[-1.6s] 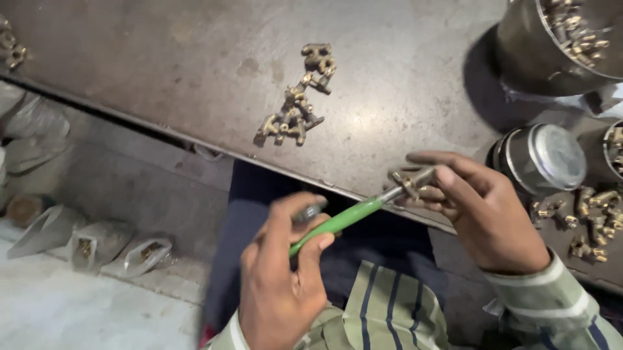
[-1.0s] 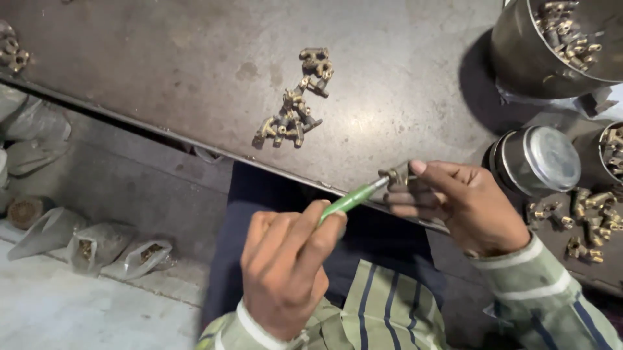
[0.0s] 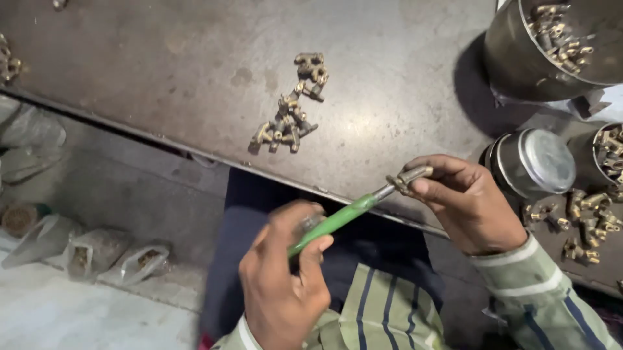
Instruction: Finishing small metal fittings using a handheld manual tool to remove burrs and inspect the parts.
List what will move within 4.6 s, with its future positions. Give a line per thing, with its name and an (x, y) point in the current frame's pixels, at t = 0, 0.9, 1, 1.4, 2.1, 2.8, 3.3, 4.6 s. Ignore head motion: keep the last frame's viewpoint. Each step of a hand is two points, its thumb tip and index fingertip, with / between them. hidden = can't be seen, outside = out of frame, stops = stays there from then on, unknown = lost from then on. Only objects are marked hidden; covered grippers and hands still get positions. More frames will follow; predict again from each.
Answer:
green-handled hand tool: (341, 219) (353, 227) (354, 226) (349, 223) (364, 228) (408, 135) (265, 165) (288, 208)
brass valve fitting: (409, 179) (437, 162) (420, 173) (402, 190) (404, 203) hidden hidden hidden
brass valve fitting: (311, 92) (311, 92) (311, 92) (311, 92) (311, 92) (311, 92) (317, 45) (318, 154)
left hand: (315, 217)/(302, 189) (337, 236)/(327, 204) (335, 236)/(326, 203) (320, 231)/(320, 212) (342, 249)/(339, 220) (394, 157)/(374, 97) (260, 183)/(228, 153) (278, 222)/(257, 192)
right hand: (423, 181)/(409, 165) (456, 156)/(437, 154) (444, 158)/(424, 148) (430, 181)/(413, 175) (424, 199)/(411, 193) (451, 144)/(433, 145) (328, 72)/(331, 60) (412, 117)/(386, 118)

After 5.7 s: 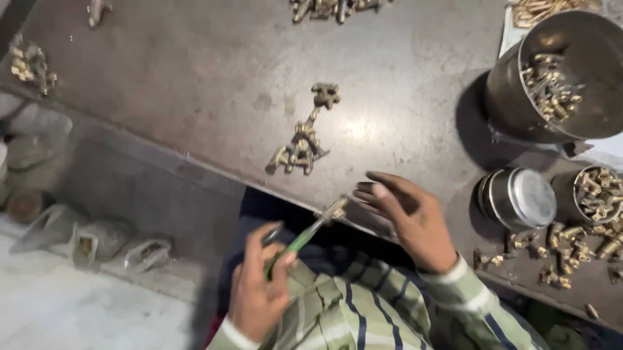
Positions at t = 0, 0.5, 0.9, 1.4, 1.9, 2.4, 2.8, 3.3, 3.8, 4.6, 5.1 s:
green-handled hand tool: (300, 242) (361, 222) (446, 246) (456, 279) (455, 274) (375, 203) (352, 211) (354, 204) (343, 215) (348, 209) (348, 214)
brass valve fitting: (334, 209) (451, 207) hidden hidden hidden (435, 203) (443, 171) (426, 169) (417, 173) (393, 184) (410, 180)
left hand: (290, 253)/(276, 224) (346, 231)/(331, 190) (369, 241)/(346, 176) (337, 215)/(398, 180) (335, 221)/(391, 178) (376, 236)/(344, 183) (327, 228)/(324, 199) (333, 232)/(349, 210) (314, 219)/(306, 188) (313, 237)/(335, 211) (320, 211)/(316, 179)
right hand: (386, 191)/(376, 182) (473, 172)/(438, 189) (438, 206)/(421, 186) (430, 232)/(410, 211) (429, 225)/(406, 206) (395, 181)/(383, 171) (456, 156)/(430, 157) (439, 151)/(410, 151) (424, 168)/(399, 136) (400, 176)/(388, 185) (411, 182)/(402, 174)

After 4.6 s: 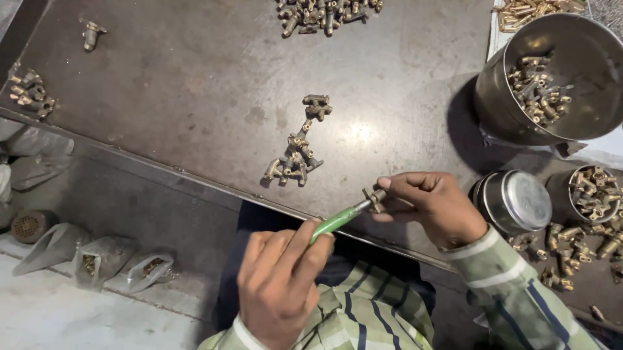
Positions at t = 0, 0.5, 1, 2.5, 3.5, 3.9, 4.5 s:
green-handled hand tool: (333, 224) (334, 229) (351, 232) (483, 170) (280, 223) (343, 210) (284, 260)
brass valve fitting: (377, 197) (392, 192) (393, 188) (562, 125) hidden hidden hidden
brass valve fitting: (318, 111) (318, 111) (318, 111) (318, 111) (347, 137) (369, 194) (307, 232)
left hand: (300, 253)/(319, 227) (307, 226)/(300, 195) (336, 242)/(329, 218) (453, 206)/(454, 130) (273, 227)/(252, 198) (320, 240)/(326, 200) (270, 270)/(260, 249)
right hand: (389, 186)/(379, 194) (400, 191)/(391, 184) (408, 182)/(397, 178) (431, 194)/(417, 183) (350, 146)/(352, 130) (379, 197)/(371, 178) (360, 216)/(352, 191)

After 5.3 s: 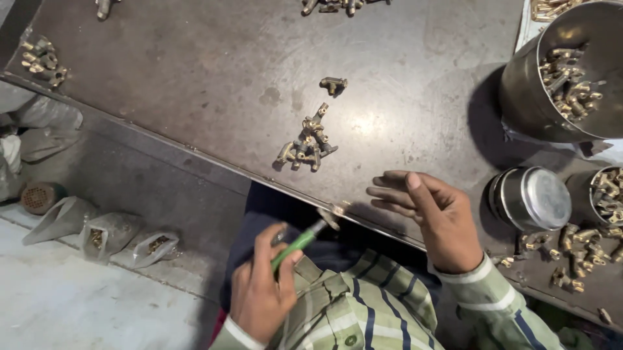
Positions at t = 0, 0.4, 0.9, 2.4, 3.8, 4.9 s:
green-handled hand tool: (299, 244) (344, 230) (380, 217) (460, 269) (352, 205) (372, 212)
brass valve fitting: (334, 214) (386, 179) hidden hidden (434, 170) (433, 168)
left hand: (300, 253)/(283, 227) (332, 236)/(321, 203) (386, 231)/(346, 181) (378, 230)/(401, 170) (333, 213)/(328, 175) (356, 225)/(355, 200)
right hand: (410, 181)/(385, 179) (402, 173)/(392, 159) (394, 204)/(375, 193) (439, 213)/(405, 198) (440, 171)/(420, 153) (436, 165)/(422, 160)

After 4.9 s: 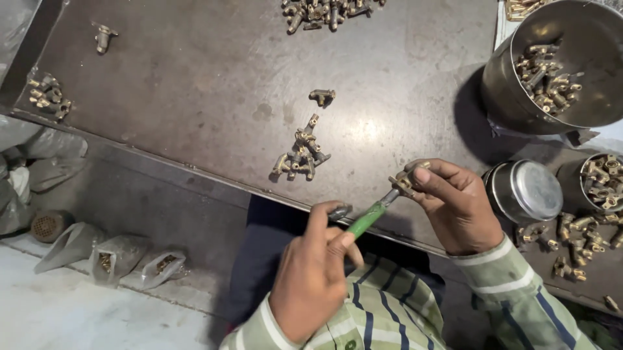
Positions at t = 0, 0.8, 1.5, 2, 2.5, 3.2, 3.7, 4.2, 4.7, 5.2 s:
green-handled hand tool: (364, 223) (354, 214) (351, 219) (336, 221) (345, 219) (342, 232) (347, 241) (331, 236) (443, 172) (287, 204)
brass valve fitting: (409, 181) (400, 190) (410, 188) (400, 190) (398, 190) (459, 156) (418, 204) (399, 201) (602, 73) hidden
left hand: (349, 236)/(347, 212) (322, 228)/(335, 206) (340, 231)/(340, 199) (322, 233)/(319, 204) (331, 233)/(320, 204) (332, 240)/(318, 204) (341, 245)/(328, 206) (327, 240)/(309, 202) (419, 203)/(428, 137) (281, 217)/(263, 187)
right hand: (424, 174)/(411, 169) (421, 175)/(403, 177) (432, 185)/(414, 169) (413, 197)/(401, 184) (418, 190)/(403, 174) (480, 160)/(466, 150) (430, 209)/(415, 184) (414, 201)/(401, 188) (430, 189)/(414, 187) (365, 122)/(364, 116)

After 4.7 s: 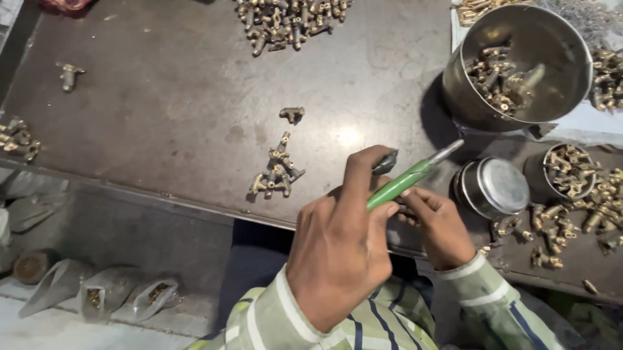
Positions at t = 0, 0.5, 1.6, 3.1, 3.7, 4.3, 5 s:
green-handled hand tool: (404, 182) (266, 223) (320, 226) (286, 258) (266, 262) (287, 258) (297, 262)
brass valve fitting: (291, 114) (291, 114) (353, 195) (355, 197) (340, 177) stops
brass valve fitting: (285, 187) (285, 187) (285, 187) (285, 187) (297, 198) (351, 205) (364, 211)
left hand: (386, 213)/(385, 149) (261, 237)/(241, 208) (311, 248)/(305, 210) (274, 272)/(269, 246) (254, 280)/(244, 254) (278, 272)/(258, 241) (292, 273)/(270, 237)
right hand: (409, 192)/(394, 192) (339, 134)/(338, 127) (359, 200)/(351, 180) (357, 190)/(353, 179) (302, 194)/(301, 183) (362, 210)/(354, 192) (370, 218)/(358, 205)

